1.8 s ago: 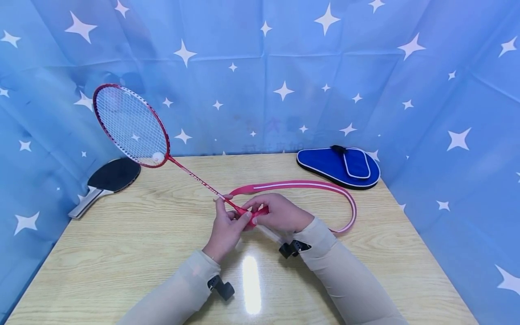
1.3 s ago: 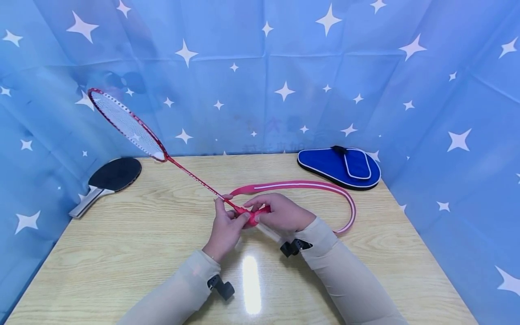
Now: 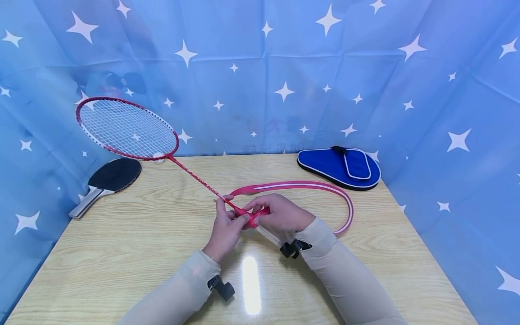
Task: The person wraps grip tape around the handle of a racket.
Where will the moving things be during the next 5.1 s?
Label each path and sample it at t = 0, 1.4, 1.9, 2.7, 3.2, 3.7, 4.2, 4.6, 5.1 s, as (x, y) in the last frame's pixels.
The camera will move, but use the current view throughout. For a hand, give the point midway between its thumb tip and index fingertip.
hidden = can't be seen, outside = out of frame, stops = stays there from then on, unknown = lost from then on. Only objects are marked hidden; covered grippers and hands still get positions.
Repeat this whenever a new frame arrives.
pink grip tape: (335, 189) (332, 188) (330, 188) (328, 187) (326, 187) (324, 187) stops

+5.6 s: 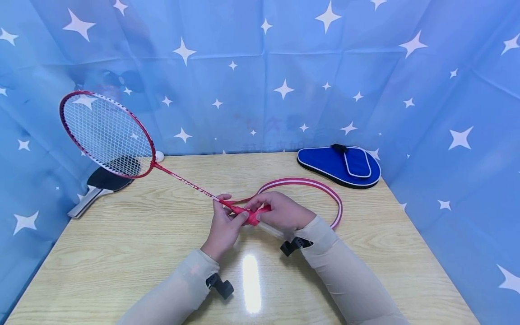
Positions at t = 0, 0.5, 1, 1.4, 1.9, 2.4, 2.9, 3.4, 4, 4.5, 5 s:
red and white badminton racket: (154, 164) (156, 163) (156, 163) (158, 164) (156, 163) (158, 163) (158, 162) (162, 158) (161, 158) (163, 156) (161, 161)
pink grip tape: (319, 185) (318, 184) (316, 185) (315, 184) (314, 184) (313, 184) (312, 184) (310, 184) stops

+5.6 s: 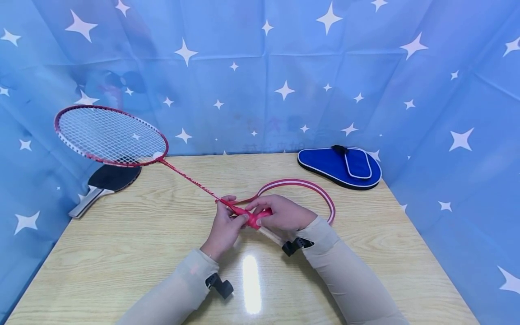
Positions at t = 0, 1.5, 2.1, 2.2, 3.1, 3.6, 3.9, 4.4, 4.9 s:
red and white badminton racket: (162, 160) (153, 165) stops

